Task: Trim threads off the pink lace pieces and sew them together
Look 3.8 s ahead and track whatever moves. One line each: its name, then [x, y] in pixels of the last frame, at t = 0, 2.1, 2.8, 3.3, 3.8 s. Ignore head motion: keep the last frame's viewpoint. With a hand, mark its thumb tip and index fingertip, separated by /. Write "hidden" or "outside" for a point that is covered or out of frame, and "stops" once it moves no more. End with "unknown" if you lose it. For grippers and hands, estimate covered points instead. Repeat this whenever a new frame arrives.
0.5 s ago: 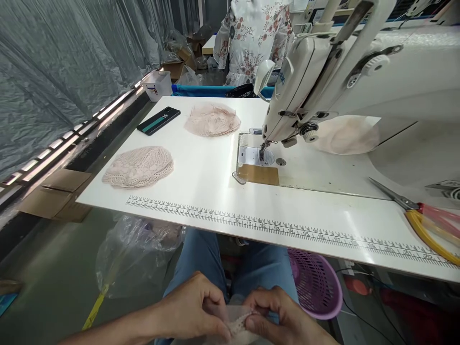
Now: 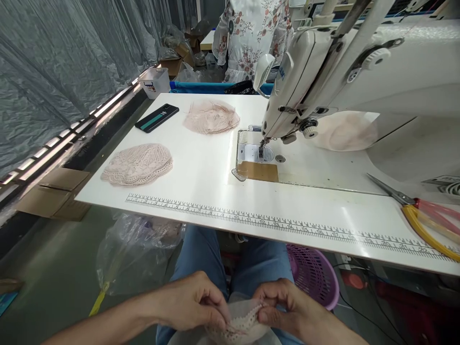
pink lace piece: [244, 323] [227, 316] [229, 312] [239, 318] [237, 314]
left hand: [224, 327]/[234, 330] [211, 339]/[222, 323] [208, 317]/[217, 314] outside/[229, 330] [232, 336]/[233, 326]

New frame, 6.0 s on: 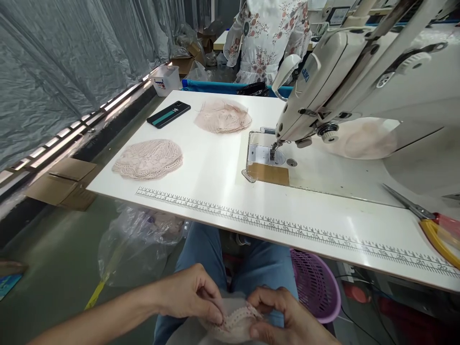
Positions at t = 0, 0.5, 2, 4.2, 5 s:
pink lace piece: [236, 322] [235, 321] [232, 316] [370, 192] outside
left hand: [226, 328]/[228, 320] [223, 324]/[227, 320] [238, 300]/[235, 315] [199, 116]/[178, 128] outside/[416, 339]
right hand: [247, 330]/[247, 324] [253, 318]/[245, 318] [245, 289]/[252, 309] [450, 147]/[412, 183] outside/[423, 321]

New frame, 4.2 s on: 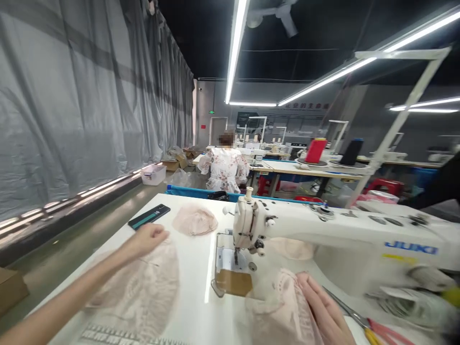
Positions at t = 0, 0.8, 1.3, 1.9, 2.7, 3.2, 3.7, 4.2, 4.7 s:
pink lace piece: [283, 310] outside hidden outside outside hidden [286, 343] [241, 295] [238, 289]
pink lace piece: [149, 286] [156, 277] stops
left hand: [174, 234]/[156, 243] outside outside outside outside unknown
right hand: [295, 275]/[301, 299] outside unknown

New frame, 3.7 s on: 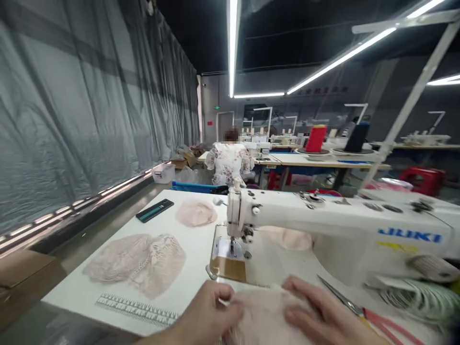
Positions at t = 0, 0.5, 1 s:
pink lace piece: [264, 316] [234, 278] [232, 273]
left hand: [251, 313]/[233, 322] [226, 273]/[221, 272] [225, 264]/[226, 270]

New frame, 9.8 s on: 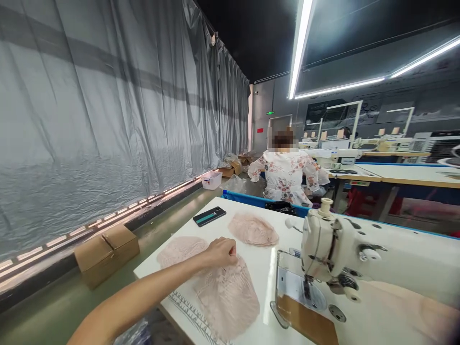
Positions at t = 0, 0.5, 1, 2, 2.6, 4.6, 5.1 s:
pink lace piece: [229, 295] outside hidden hidden hidden hidden hidden
left hand: [242, 260]/[240, 255] outside unknown

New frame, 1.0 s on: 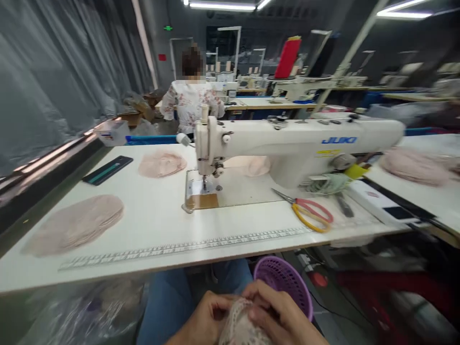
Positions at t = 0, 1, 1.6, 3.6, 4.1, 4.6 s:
pink lace piece: [241, 327] [267, 339] [249, 334] hidden hidden outside
left hand: [251, 324]/[258, 320] [263, 322]/[261, 332] [237, 319]/[240, 301] unknown

